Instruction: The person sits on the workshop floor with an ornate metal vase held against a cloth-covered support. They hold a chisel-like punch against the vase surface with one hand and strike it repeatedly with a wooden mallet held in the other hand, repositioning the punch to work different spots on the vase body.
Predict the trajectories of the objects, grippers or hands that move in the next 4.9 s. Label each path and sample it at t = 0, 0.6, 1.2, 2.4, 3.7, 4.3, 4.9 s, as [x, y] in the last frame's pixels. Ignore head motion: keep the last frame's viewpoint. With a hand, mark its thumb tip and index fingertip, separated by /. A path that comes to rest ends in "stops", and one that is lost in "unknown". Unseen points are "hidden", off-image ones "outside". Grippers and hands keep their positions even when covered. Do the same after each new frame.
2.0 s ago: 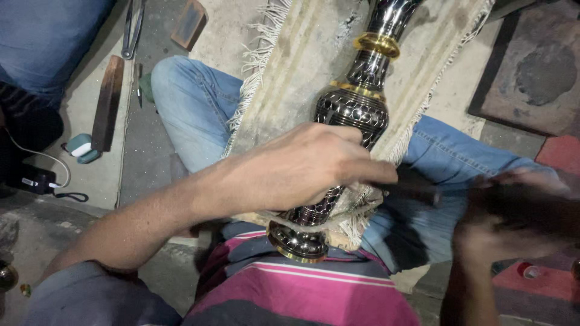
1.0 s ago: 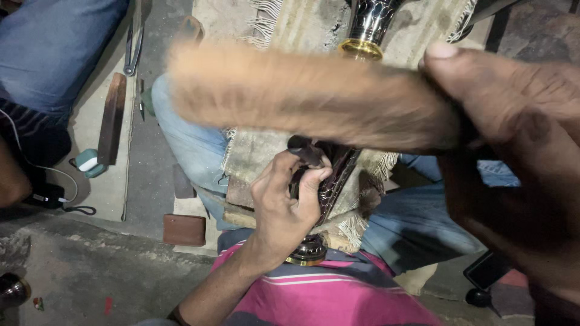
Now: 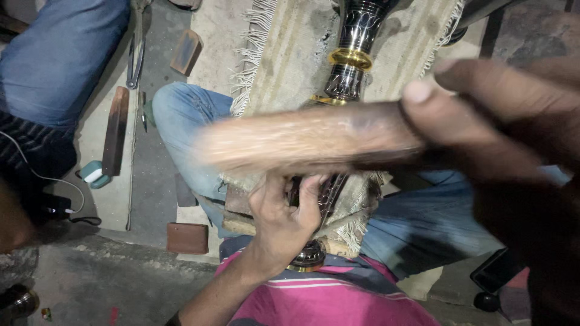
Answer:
dark metal chisel punch: [299, 183] [334, 165] [333, 158] [299, 27] [317, 140] [360, 156] [384, 163]
wooden mallet stick: [335, 140] [414, 133] [544, 103] [388, 110] [459, 70] [471, 132] [523, 179]
black and gold engraved vase: [333, 102] [333, 102] [333, 102] [336, 128] [333, 120] stops
left hand: [312, 175]/[305, 169] [324, 175]/[329, 159] [323, 174]/[326, 151] [326, 57]/[309, 31] [327, 160]/[314, 136] [343, 169]/[359, 142] [339, 175]/[372, 150]
right hand: [448, 158]/[388, 116] [478, 160]/[475, 115] [483, 155]/[508, 126] [350, 157]/[371, 109] [450, 111]/[472, 85] [486, 141]/[502, 118] [469, 171]/[501, 154]

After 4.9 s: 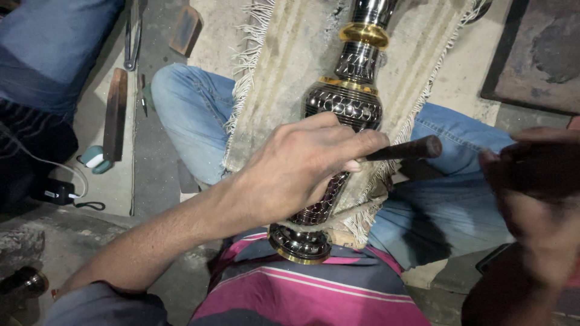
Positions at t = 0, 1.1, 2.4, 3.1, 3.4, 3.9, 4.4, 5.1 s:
dark metal chisel punch: [397, 152] [395, 212] [408, 206] [409, 186] [367, 128] [323, 125] [348, 128] [411, 164]
wooden mallet stick: [544, 170] [492, 230] [525, 248] [513, 201] [482, 109] [359, 45] [530, 35] [503, 156]
left hand: [348, 164]/[384, 138] [362, 177]/[396, 190] [376, 173]/[419, 186] [339, 149]/[395, 157] [338, 150]/[353, 115] [338, 144]/[320, 118] [342, 148]/[340, 123] [344, 159]/[396, 145]
right hand: [485, 161]/[521, 143] [461, 195]/[491, 200] [470, 195]/[514, 197] [482, 171]/[514, 168] [452, 135]/[476, 120] [436, 87]/[407, 9] [468, 131]/[467, 75] [480, 124]/[515, 121]

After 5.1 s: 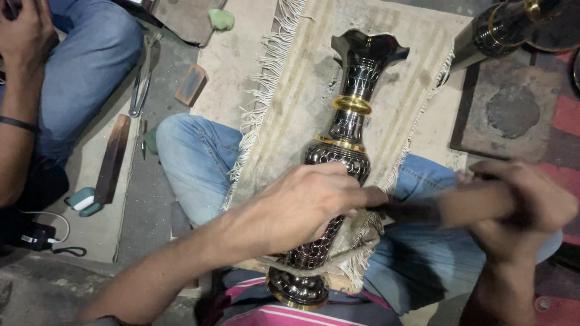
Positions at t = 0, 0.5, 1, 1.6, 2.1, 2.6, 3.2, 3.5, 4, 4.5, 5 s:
dark metal chisel punch: [399, 209] [394, 202] [403, 226] [389, 209] [334, 168] [311, 167] [345, 175] [364, 173] [366, 176] [390, 190] [396, 212]
wooden mallet stick: [476, 203] [474, 213] [525, 248] [506, 207] [487, 191] [382, 113] [407, 136] [505, 141] [554, 172] [499, 163] [518, 237]
left hand: [339, 204]/[384, 192] [346, 205]/[389, 192] [349, 199]/[396, 207] [334, 196]/[381, 189] [334, 189]/[330, 166] [330, 184]/[315, 169] [338, 185]/[340, 164] [338, 190]/[353, 164] [344, 194]/[357, 168] [338, 199]/[372, 180] [348, 199]/[385, 193]
right hand: [453, 175]/[481, 173] [439, 212]/[456, 214] [462, 215]/[495, 217] [452, 195]/[475, 195] [391, 192]/[415, 174] [431, 169]/[434, 99] [475, 171]/[475, 136] [484, 195]/[487, 155] [478, 175]/[505, 155] [465, 174]/[491, 173] [445, 209]/[471, 212]

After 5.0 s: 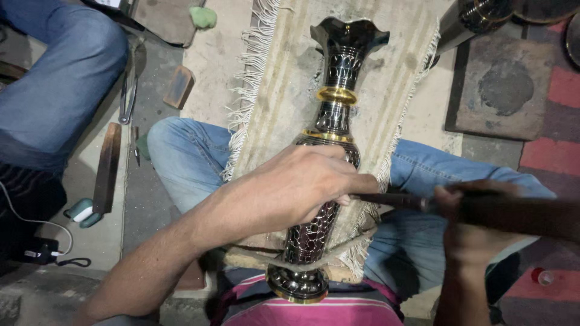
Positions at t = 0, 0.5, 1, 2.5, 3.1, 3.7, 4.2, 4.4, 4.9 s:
dark metal chisel punch: [391, 199] [398, 196] [398, 201] [355, 166] [304, 184] [289, 174] [292, 178] [289, 180] [296, 201]
wooden mallet stick: [517, 215] [515, 198] [533, 221] [423, 129] [442, 131] [449, 125] [430, 118] [376, 124] [316, 157]
left hand: [343, 190]/[379, 182] [339, 172]/[394, 175] [335, 166]/[391, 179] [327, 182]/[338, 160] [316, 194]/[308, 186] [311, 193]/[297, 165] [312, 189]/[298, 180] stops
right hand: [443, 192]/[469, 193] [452, 183]/[477, 179] [457, 188]/[489, 189] [457, 149]/[464, 117] [373, 172]/[386, 161] [373, 165]/[389, 144] [363, 161]/[379, 140] [388, 152]/[398, 116] [422, 183]/[399, 110]

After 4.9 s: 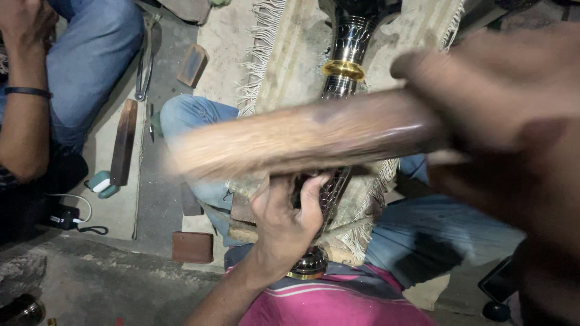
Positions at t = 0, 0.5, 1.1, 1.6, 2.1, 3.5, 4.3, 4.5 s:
dark metal chisel punch: [301, 181] [324, 159] [319, 158] [317, 163] [302, 185] [300, 172] [345, 165] [372, 178]
wooden mallet stick: [322, 136] [384, 110] [453, 113] [394, 90] [356, 146] [362, 134] [457, 105] [497, 153]
left hand: [318, 173]/[306, 161] [326, 172]/[319, 162] [323, 175]/[316, 155] [317, 179]/[318, 165] [312, 186]/[309, 183] [314, 183]/[306, 169] [320, 187]/[330, 168] [320, 190]/[352, 164]
right hand: [430, 167]/[410, 88] [457, 154]/[454, 84] [445, 148]/[465, 101] [432, 142]/[413, 58] [440, 172]/[419, 90] [440, 132]/[425, 85] [457, 150]/[455, 94] [448, 141]/[469, 121]

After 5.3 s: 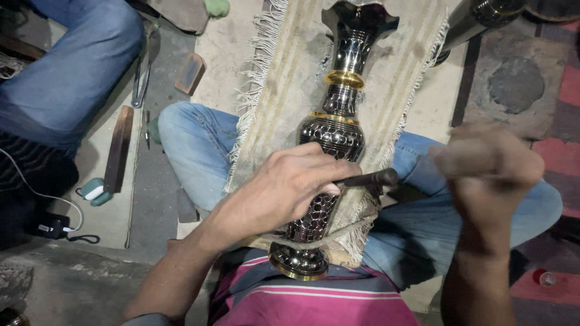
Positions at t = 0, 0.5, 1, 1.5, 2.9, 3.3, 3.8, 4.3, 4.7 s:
dark metal chisel punch: [364, 180] [279, 149] [359, 167] [384, 193] [372, 181] [381, 188] [378, 188] [274, 92] [280, 56]
wooden mallet stick: [476, 158] [409, 126] [438, 148] [474, 202] [472, 192] [437, 197] [483, 200] [444, 176] [366, 117]
left hand: [337, 192]/[356, 167] [301, 174]/[293, 156] [334, 188]/[350, 157] [334, 186]/[378, 177] [320, 190]/[362, 170] [323, 197]/[365, 180] [326, 193]/[363, 180] [297, 127]/[296, 111] [306, 65]/[296, 50]
right hand: [433, 153]/[467, 130] [414, 150]/[422, 112] [377, 183]/[393, 170] [413, 196]/[436, 186] [431, 181]/[453, 177] [424, 193]/[444, 191] [423, 193]/[442, 190] [406, 191]/[420, 180] [342, 170]/[369, 135]

